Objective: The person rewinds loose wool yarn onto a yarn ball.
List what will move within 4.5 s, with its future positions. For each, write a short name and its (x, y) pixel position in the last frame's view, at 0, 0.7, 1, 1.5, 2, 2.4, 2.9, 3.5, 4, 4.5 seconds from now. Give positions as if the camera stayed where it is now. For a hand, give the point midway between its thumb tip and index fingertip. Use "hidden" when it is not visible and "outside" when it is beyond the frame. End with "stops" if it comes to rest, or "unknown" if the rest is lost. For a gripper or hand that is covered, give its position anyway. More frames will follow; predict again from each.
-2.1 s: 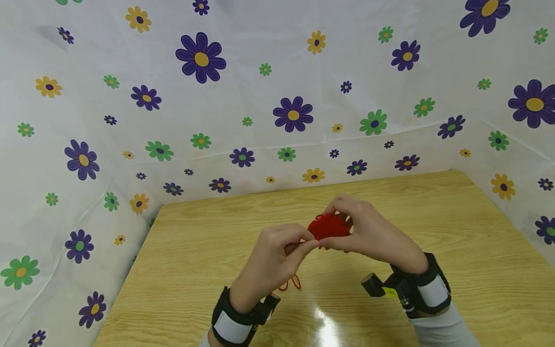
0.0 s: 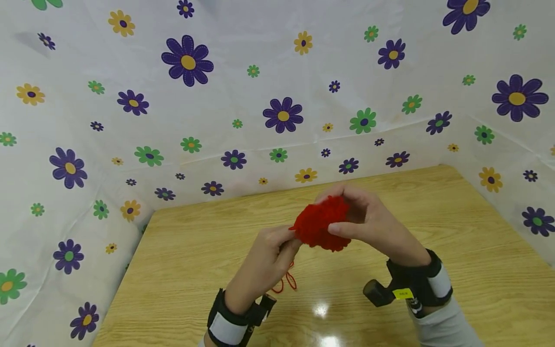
red yarn ball: (323, 224) (322, 256) (321, 248) (322, 226) (320, 216) (320, 212) (318, 207) (318, 208) (314, 232) (312, 247)
left hand: (299, 233) (296, 239) (297, 239) (301, 240) (300, 239) (300, 239) (304, 241) (305, 238) (290, 231) (285, 230)
right hand: (312, 211) (303, 243) (302, 239) (302, 219) (301, 208) (307, 202) (314, 198) (316, 199) (306, 218) (298, 235)

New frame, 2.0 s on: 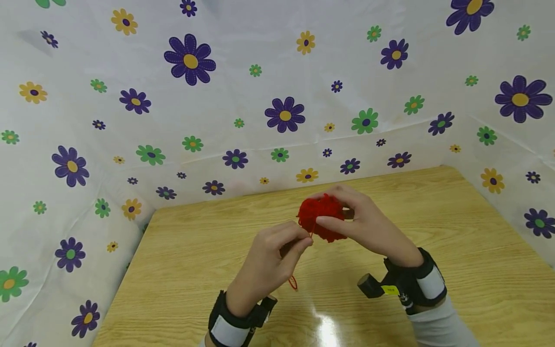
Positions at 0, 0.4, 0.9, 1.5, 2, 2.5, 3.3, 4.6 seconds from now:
red yarn ball: (322, 216) (322, 212) (320, 207) (320, 208) (316, 232) (314, 247) (314, 227) (319, 205)
loose red yarn strand: (292, 281) (292, 281) (293, 282) (293, 282) (291, 269) (286, 268) (286, 264) (287, 261)
left hand: (302, 239) (302, 239) (306, 240) (307, 238) (292, 231) stops
right hand: (303, 208) (309, 202) (316, 198) (318, 199) (308, 217) (299, 235) (295, 219) (315, 196)

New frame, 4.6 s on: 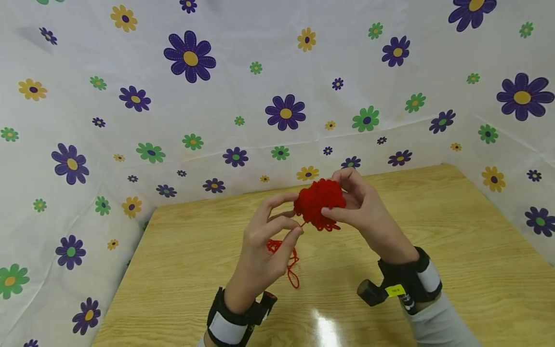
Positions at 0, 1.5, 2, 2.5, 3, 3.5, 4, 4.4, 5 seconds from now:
red yarn ball: (320, 203) (316, 245) (315, 220) (318, 197) (321, 195) (322, 193) (320, 193) (309, 225) (312, 251)
loose red yarn strand: (287, 259) (287, 268) (287, 259) (290, 252) (288, 250) (283, 248) (289, 248) (286, 252) (278, 266)
left hand: (291, 228) (289, 227) (296, 231) (307, 238) (307, 236) (301, 234) (308, 237) (295, 224) (289, 224)
right hand: (315, 195) (305, 237) (303, 219) (313, 196) (320, 192) (320, 191) (320, 191) (306, 216) (306, 241)

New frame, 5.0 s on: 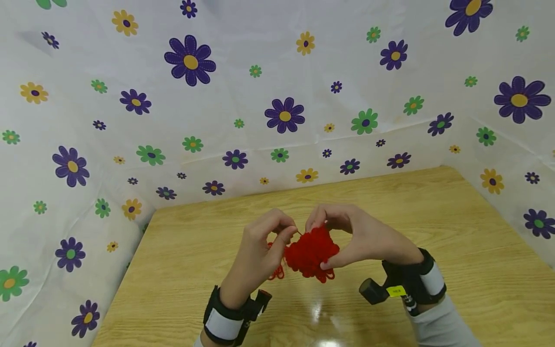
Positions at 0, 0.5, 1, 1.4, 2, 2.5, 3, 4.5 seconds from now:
red yarn ball: (311, 253) (313, 242) (314, 225) (313, 221) (310, 207) (310, 206) (317, 197) (316, 241)
loose red yarn strand: (277, 268) (283, 274) (285, 275) (287, 278) (292, 280) (291, 284) (293, 280) (287, 276)
left hand: (288, 226) (289, 229) (292, 233) (296, 235) (302, 235) (297, 231) (304, 237) (291, 233)
right hand: (305, 243) (304, 239) (302, 225) (298, 218) (300, 206) (305, 203) (314, 193) (303, 235)

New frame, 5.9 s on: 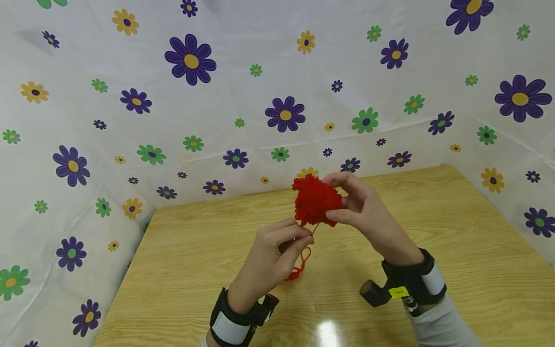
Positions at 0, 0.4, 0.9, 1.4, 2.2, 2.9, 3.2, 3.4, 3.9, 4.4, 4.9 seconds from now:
red yarn ball: (317, 200) (314, 220) (312, 251) (314, 249) (311, 221) (311, 206) (310, 204) (317, 199) (311, 248) (314, 256) (314, 243)
loose red yarn strand: (297, 270) (292, 272) (283, 273) (287, 272) (292, 268) (294, 270) (295, 270) (295, 269) (284, 276) (283, 281) (295, 277)
left hand: (303, 238) (298, 230) (288, 229) (290, 232) (293, 231) (298, 232) (299, 234) (300, 236) (296, 236) (294, 236) (297, 240)
right hand: (313, 195) (310, 207) (301, 230) (300, 232) (301, 212) (305, 203) (308, 200) (315, 193) (305, 227) (301, 241) (294, 232)

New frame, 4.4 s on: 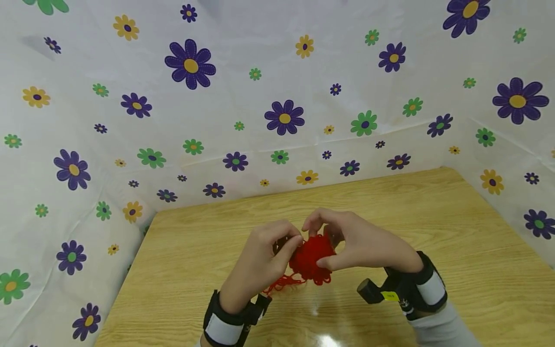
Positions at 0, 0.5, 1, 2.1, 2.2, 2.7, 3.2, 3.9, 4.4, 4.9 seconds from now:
red yarn ball: (313, 258) (313, 245) (309, 207) (314, 254) (314, 249) (318, 229) (318, 209) (323, 206) (321, 210) (315, 250)
loose red yarn strand: (283, 283) (294, 280) (288, 282) (282, 284) (283, 285) (285, 290) (290, 287) (292, 280) (289, 279) (283, 280)
right hand: (300, 243) (294, 234) (305, 201) (307, 244) (307, 243) (305, 226) (307, 208) (312, 203) (312, 206) (300, 244)

